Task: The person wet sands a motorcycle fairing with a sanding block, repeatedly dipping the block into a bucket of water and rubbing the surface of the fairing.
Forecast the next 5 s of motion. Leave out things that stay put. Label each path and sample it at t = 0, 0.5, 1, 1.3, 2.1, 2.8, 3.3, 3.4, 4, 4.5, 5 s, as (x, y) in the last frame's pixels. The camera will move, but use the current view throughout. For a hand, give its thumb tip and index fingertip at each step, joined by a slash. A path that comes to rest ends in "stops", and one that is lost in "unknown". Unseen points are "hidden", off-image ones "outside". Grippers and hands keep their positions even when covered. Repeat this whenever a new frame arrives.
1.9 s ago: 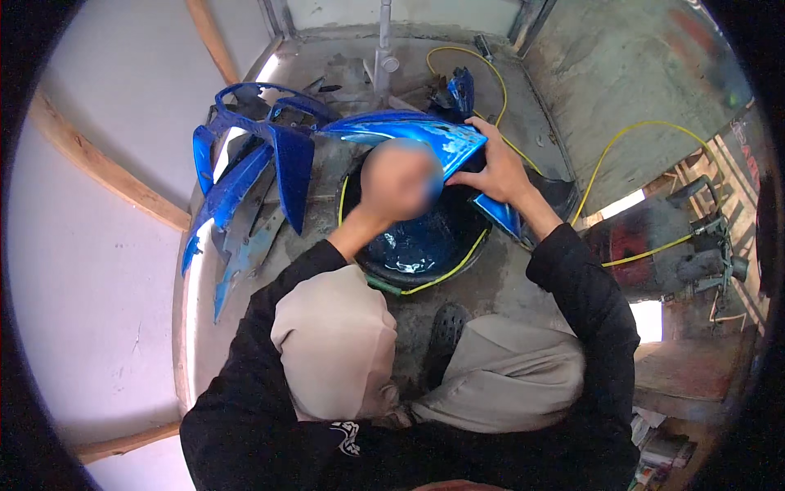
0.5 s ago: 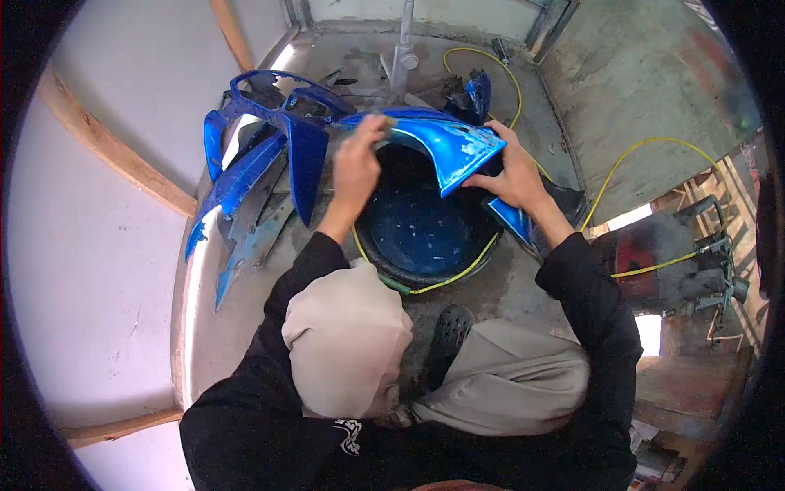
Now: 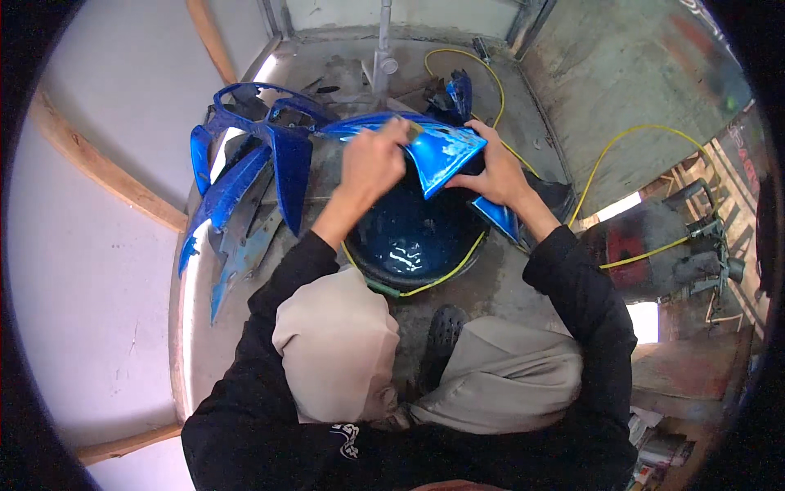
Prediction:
small sandpaper sanding block: (411, 130) (426, 140) (455, 148) (368, 119) (461, 159) (372, 122) (344, 122) (376, 126) (430, 150) (427, 161) (419, 150)
left hand: (409, 149)/(426, 137) (410, 143)/(428, 136) (430, 155)/(443, 153) (366, 121)/(377, 113) (431, 160)/(452, 149) (373, 137)/(387, 120) (343, 137)/(351, 120) (365, 146)/(375, 131) (398, 164)/(417, 148) (405, 169)/(417, 176) (401, 162)/(414, 166)

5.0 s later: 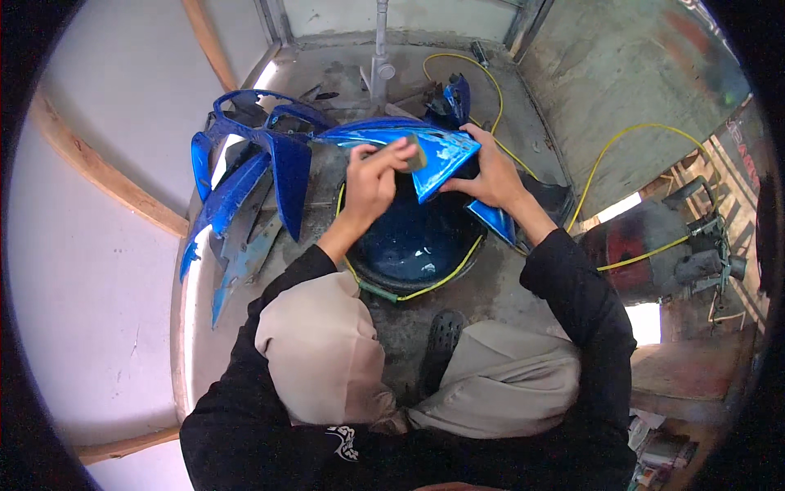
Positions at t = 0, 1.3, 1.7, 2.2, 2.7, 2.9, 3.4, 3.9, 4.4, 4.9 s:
small sandpaper sanding block: (416, 156) (387, 131) (457, 172) (417, 134) (442, 158) (449, 169) (453, 164) (452, 165) (388, 154) hidden
left hand: (398, 168)/(411, 171) (384, 137)/(386, 124) (449, 186)/(453, 176) (419, 150)/(422, 137) (427, 163)/(430, 151) (433, 171)/(438, 159) (439, 172)/(444, 159) (439, 173)/(442, 159) (388, 155)/(384, 143) (398, 191)/(435, 141)

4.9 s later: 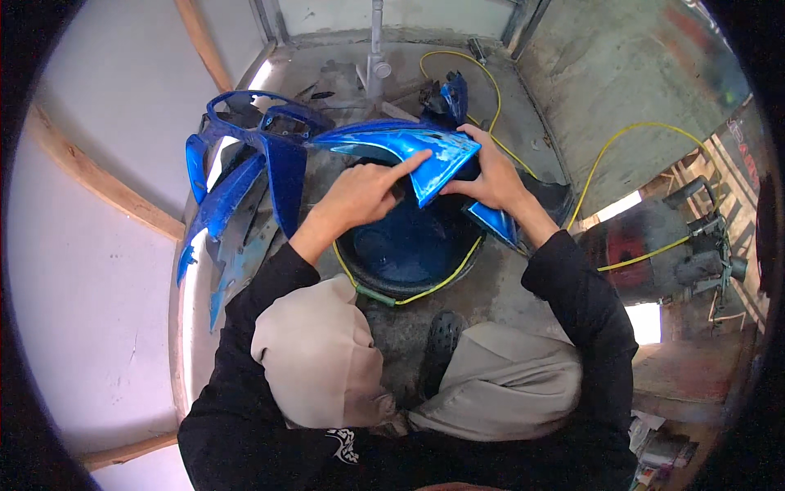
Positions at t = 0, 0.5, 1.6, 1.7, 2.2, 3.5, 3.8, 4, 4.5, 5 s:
blue motorcycle fairing with worn paint: (417, 142) (417, 145) (418, 143) (418, 143) (420, 139) (421, 145) (430, 143) (436, 142) (422, 142) (420, 141)
small sandpaper sanding block: hidden hidden hidden hidden hidden hidden (418, 150) (430, 156) (439, 173) (442, 158)
left hand: (388, 192)/(426, 140) (387, 187)/(409, 129) (405, 196)/(403, 136) (406, 193)/(414, 134) (409, 172)/(436, 137) (423, 207)/(438, 175) (415, 150)/(418, 123) (422, 149)/(432, 136) (431, 191)/(444, 174) (434, 172)/(442, 159)

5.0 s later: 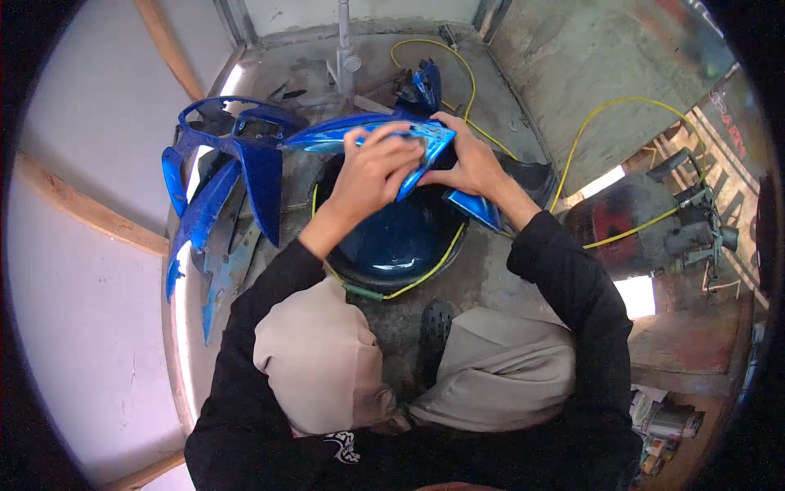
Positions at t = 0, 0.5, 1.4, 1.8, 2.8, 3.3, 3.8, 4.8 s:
blue motorcycle fairing with worn paint: (394, 133) (389, 135) (372, 160) (378, 152) (378, 148) (389, 143) (376, 146) (382, 144)
small sandpaper sanding block: (417, 149) (432, 178) (355, 173) (373, 177) (362, 159) (411, 191) (320, 141) (359, 144)
left hand: (410, 163)/(417, 150) (420, 192)/(430, 179) (353, 198)/(355, 178) (369, 194)/(372, 179) (361, 177)/(362, 162) (390, 195)/(395, 182) (342, 155)/(341, 146) (370, 162)/(368, 152)
right hand: (419, 181)/(435, 111) (424, 169)/(435, 109) (409, 203)/(419, 134) (412, 198)/(426, 126) (411, 194)/(428, 122) (415, 191)/(434, 117) stops

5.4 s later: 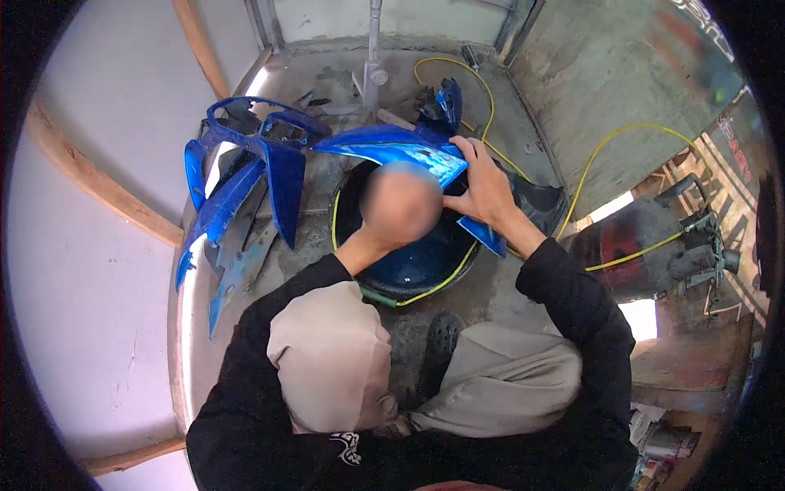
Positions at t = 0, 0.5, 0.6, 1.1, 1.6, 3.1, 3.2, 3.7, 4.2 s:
small sandpaper sanding block: (408, 170) (429, 184) (433, 187) (416, 173) hidden (420, 178) (419, 173) (422, 179) (401, 155)
left hand: (421, 189)/(421, 182) (408, 174)/(407, 170) (422, 187)/(422, 182) (421, 177)/(414, 179) (416, 171)/(411, 172) (422, 190)/(416, 189) (420, 183)/(414, 184) (420, 185)/(411, 186) (412, 167)/(403, 171)

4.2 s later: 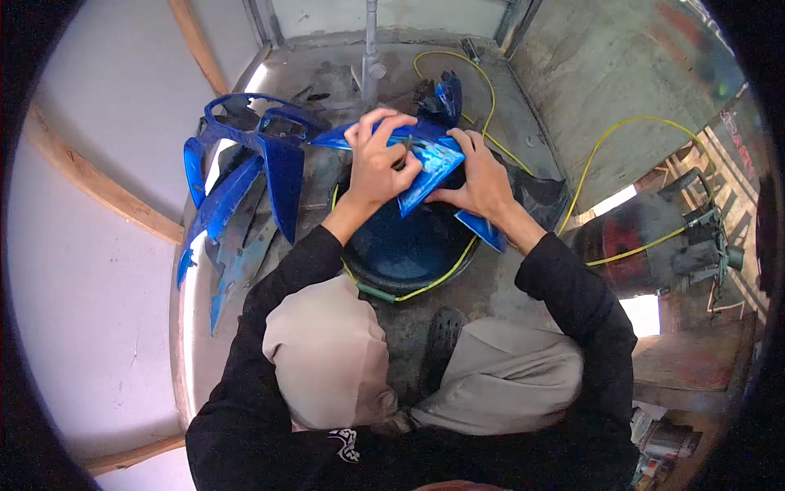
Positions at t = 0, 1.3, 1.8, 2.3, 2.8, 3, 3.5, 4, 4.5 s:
small sandpaper sanding block: (405, 150) (419, 163) (429, 163) (375, 138) (373, 187) (398, 218) hidden hidden hidden
left hand: (416, 162)/(406, 165) (425, 171)/(417, 174) (429, 169)/(422, 171) (384, 134)/(383, 140) (370, 169)/(369, 176) (394, 214)/(394, 206) (379, 227)/(381, 220) (391, 204)/(382, 191) (372, 228)/(374, 220)

